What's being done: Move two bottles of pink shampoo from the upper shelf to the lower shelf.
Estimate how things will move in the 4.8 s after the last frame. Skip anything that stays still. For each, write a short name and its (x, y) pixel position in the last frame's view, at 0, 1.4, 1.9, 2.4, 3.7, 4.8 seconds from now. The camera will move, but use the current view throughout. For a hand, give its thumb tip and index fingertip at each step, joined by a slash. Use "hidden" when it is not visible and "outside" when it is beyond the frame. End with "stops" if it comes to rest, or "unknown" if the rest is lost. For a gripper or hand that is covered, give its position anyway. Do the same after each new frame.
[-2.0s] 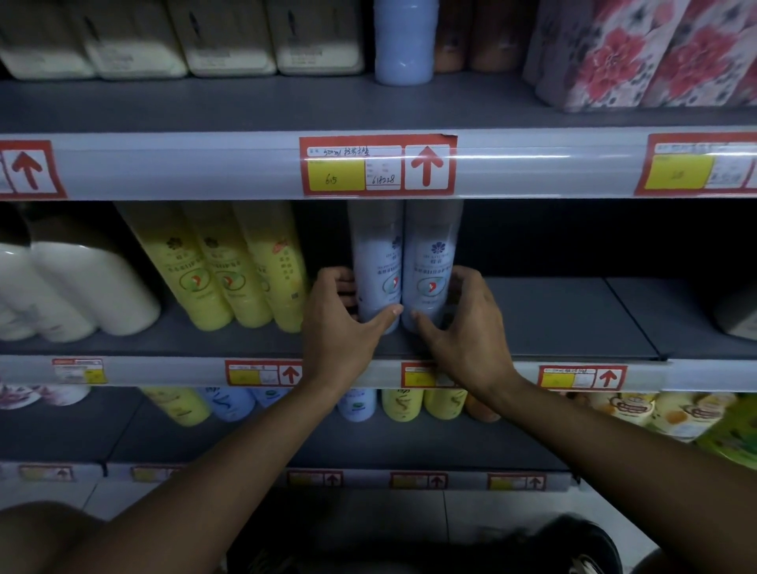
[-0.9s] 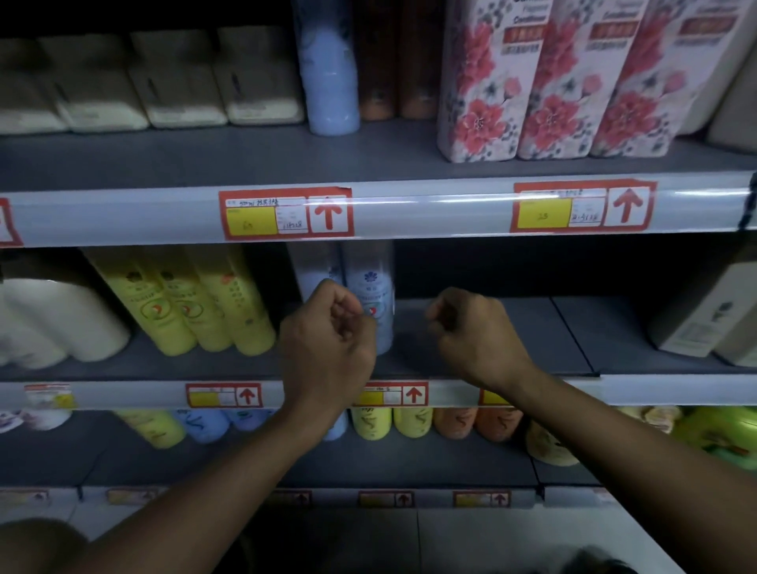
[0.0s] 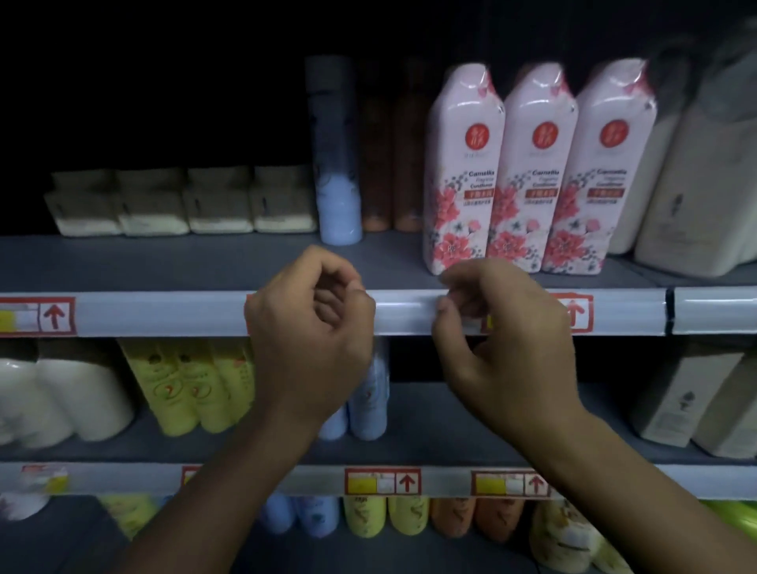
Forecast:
light blue bottle with white cap: (335, 151) (363, 153) (463, 147) (447, 356) (431, 389) (431, 385)
pink floral pump bottle: (464, 169) (490, 224) (541, 301) (608, 401) (497, 395) (490, 385)
left hand: (348, 281)/(351, 292) (395, 201)/(350, 164) (481, 257)/(419, 181) (498, 441)/(443, 349) (436, 409)/(412, 367) (454, 432)/(410, 416)
right hand: (451, 300)/(451, 283) (435, 255)/(517, 191) unknown

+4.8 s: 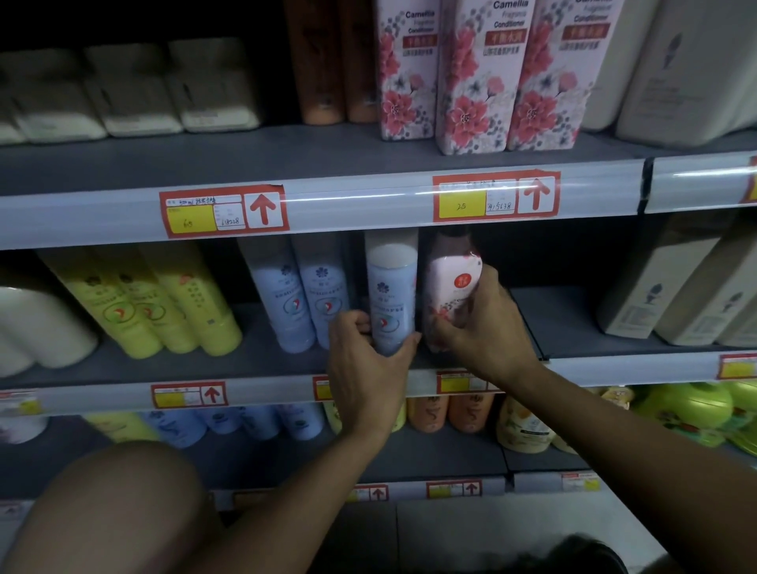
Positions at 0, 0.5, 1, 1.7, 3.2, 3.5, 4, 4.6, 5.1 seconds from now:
light blue bottle with white cap: (392, 290) (375, 285) (370, 282) stops
pink floral pump bottle: (453, 286) (444, 279) (436, 267) (431, 260) (449, 269) stops
pink floral pump bottle: (479, 71) (479, 71) (479, 71) (479, 71) (479, 71) (479, 71) (459, 33) (459, 27) outside
pink floral pump bottle: (559, 71) (559, 71) (559, 71) (559, 71) (559, 71) (559, 71) (537, 30) (548, 25) outside
left hand: (418, 336)/(372, 323) (399, 322)/(361, 320) (391, 318)/(354, 314) (389, 316)/(354, 310) (438, 271)/(426, 267) (490, 146)/(474, 124) (520, 76)/(449, 35) (517, 76)/outside (546, 47)/outside
right hand: (428, 321)/(463, 278) (422, 308)/(455, 282) (411, 285)/(437, 289) (412, 281)/(432, 295) (492, 274)/(493, 271) (579, 135)/(589, 115) (536, 81)/(596, 22) (540, 74)/outside (595, 53)/outside

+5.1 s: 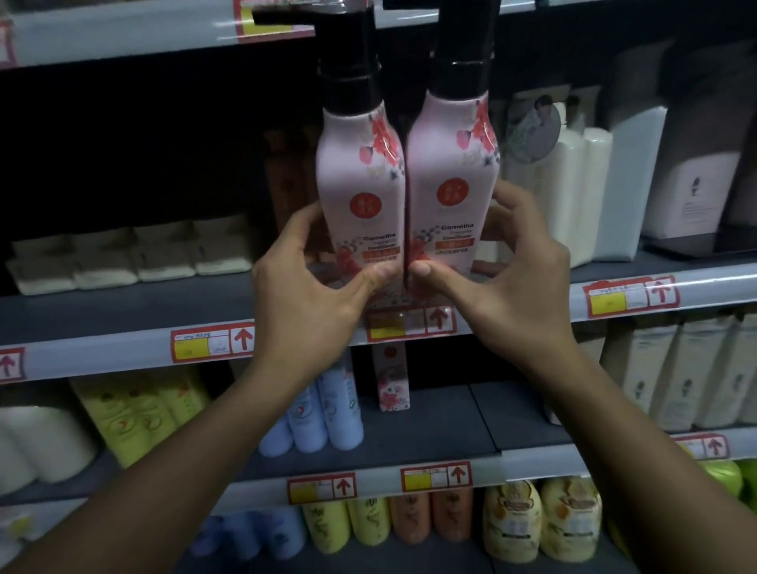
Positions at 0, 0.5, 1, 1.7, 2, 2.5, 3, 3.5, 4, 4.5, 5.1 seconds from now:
pink floral pump bottle: (362, 195) (379, 322) (387, 426) (390, 404) (392, 396) (388, 382) (390, 382) (391, 381) (391, 380) (390, 382) (390, 396)
pink floral pump bottle: (452, 189) (455, 315) (446, 419) (438, 400) (447, 388) (441, 364) (429, 359) (428, 358) (428, 357) (428, 360) (421, 374)
left hand: (392, 257)/(344, 208) (396, 363)/(354, 310) (403, 468)/(370, 415) (402, 434)/(377, 393) (404, 419)/(380, 386) (397, 407)/(376, 380) (402, 401)/(379, 379) (403, 401)/(376, 377) (403, 401)/(376, 376) (397, 405)/(376, 382) (364, 374)/(351, 370)
right hand: (417, 260)/(474, 184) (424, 374)/(459, 295) (427, 473)/(442, 396) (425, 436)/(441, 379) (442, 419)/(457, 373) (430, 388)/(447, 372) (420, 379)/(431, 358) (419, 378)/(429, 360) (419, 379)/(429, 364) (424, 377)/(437, 378) (416, 368)/(416, 368)

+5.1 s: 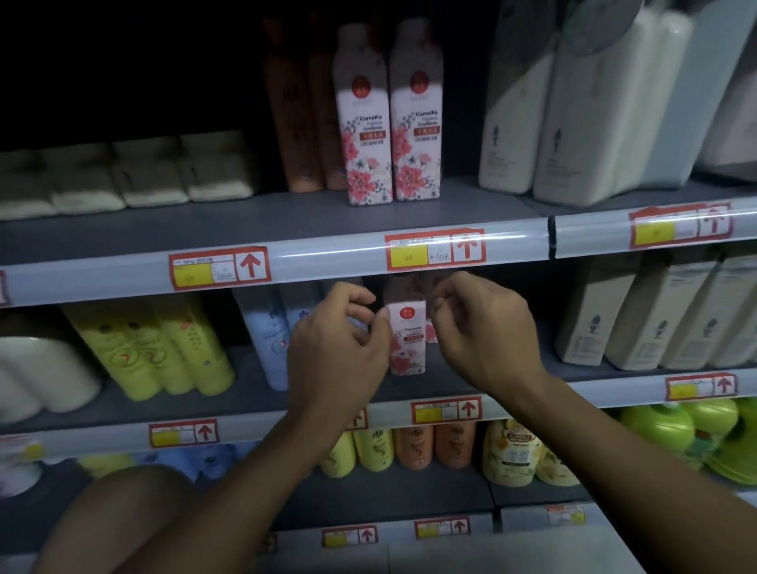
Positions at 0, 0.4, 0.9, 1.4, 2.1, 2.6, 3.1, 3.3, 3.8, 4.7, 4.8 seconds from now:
pink floral pump bottle: (363, 116) (363, 116) (366, 118) (368, 118) (372, 59) (448, 223) (463, 332) (468, 340) (473, 349) (469, 336) (470, 328)
pink floral pump bottle: (416, 111) (416, 111) (419, 110) (424, 112) (496, 51) (556, 226) (534, 342) (532, 348) (541, 348) (536, 331) (535, 323)
left hand: (385, 306)/(370, 302) (359, 212)/(349, 209) (387, 144)/(334, 120) (402, 142)/(349, 121) (424, 118)/(339, 33) (488, 268)/(426, 206) (495, 356)/(444, 307) (504, 364)/(453, 320) (508, 378)/(460, 332) (497, 339)/(467, 333) (500, 331)/(466, 319)
right hand: (440, 301)/(439, 301) (443, 220)/(444, 203) (401, 172)/(440, 116) (386, 163)/(436, 124) (425, 146)/(517, 50) (493, 283)/(568, 197) (503, 384)/(527, 305) (509, 389)/(530, 316) (527, 373)/(550, 320) (516, 337)/(544, 311) (510, 333)/(542, 308)

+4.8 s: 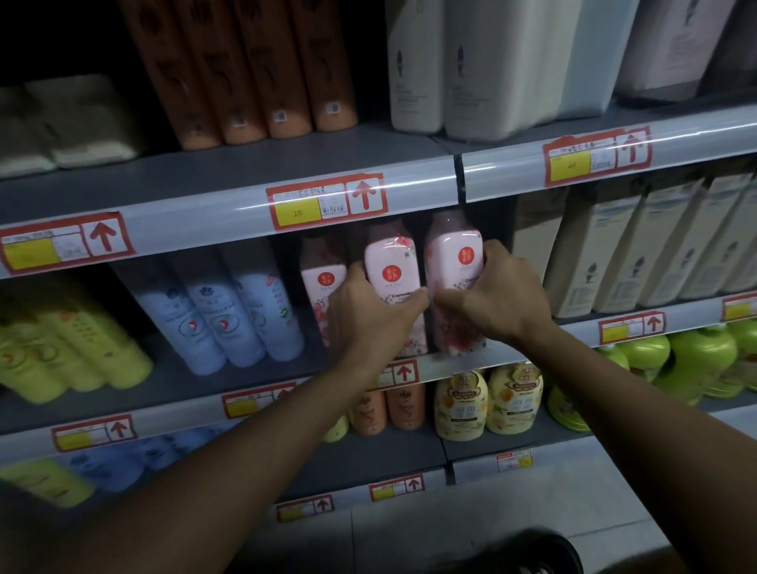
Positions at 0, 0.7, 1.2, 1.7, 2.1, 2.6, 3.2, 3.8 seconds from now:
pink floral pump bottle: (395, 290) (391, 273) (387, 274) (388, 277) (389, 282) (389, 282) (389, 282) hidden
pink floral pump bottle: (455, 278) (443, 269) (440, 267) (441, 268) (429, 282) (429, 282) (429, 282) hidden
left hand: (423, 290)/(389, 280) (415, 284)/(378, 283) (411, 282)/(377, 280) (404, 304)/(369, 272) (339, 352)/(334, 334) (220, 380)/(222, 376) (102, 443)/(105, 442) (25, 430)/(21, 438)
right hand: (428, 291)/(469, 262) (417, 293)/(454, 260) (419, 298)/(451, 257) (418, 311)/(453, 267) (396, 323)/(403, 318) (216, 414)/(242, 415) (131, 438)/(161, 438) (44, 437)/(56, 441)

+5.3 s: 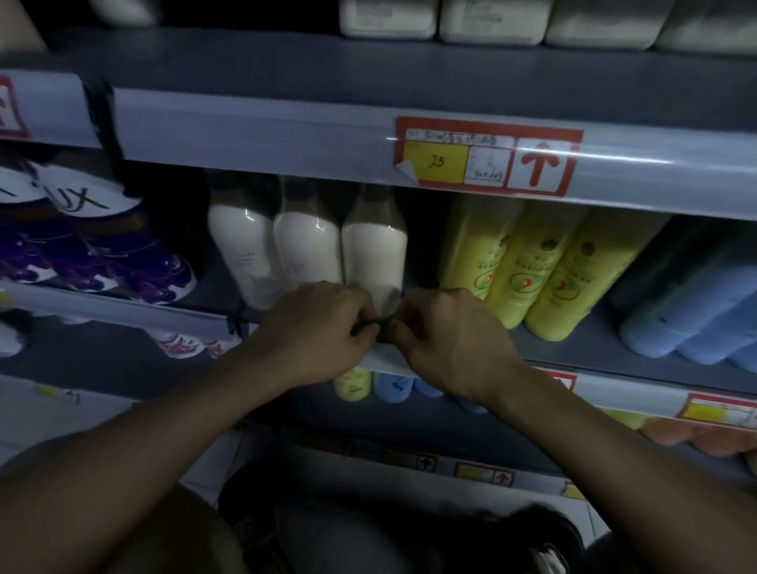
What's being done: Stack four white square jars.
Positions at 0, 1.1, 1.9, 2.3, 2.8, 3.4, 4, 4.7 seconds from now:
white square jar: (388, 17) (388, 17) outside outside outside outside stops
white square jar: (494, 20) (494, 20) outside outside (429, 2) outside stops
left hand: (378, 324)/(369, 323) outside (380, 15)/outside (335, 26)/outside (309, 36)/outside (307, 27)/outside outside (679, 17)/outside
right hand: (392, 320)/(402, 325) outside (454, 27)/outside (413, 48)/outside (393, 54)/outside (451, 6)/outside outside (698, 18)/(738, 20)

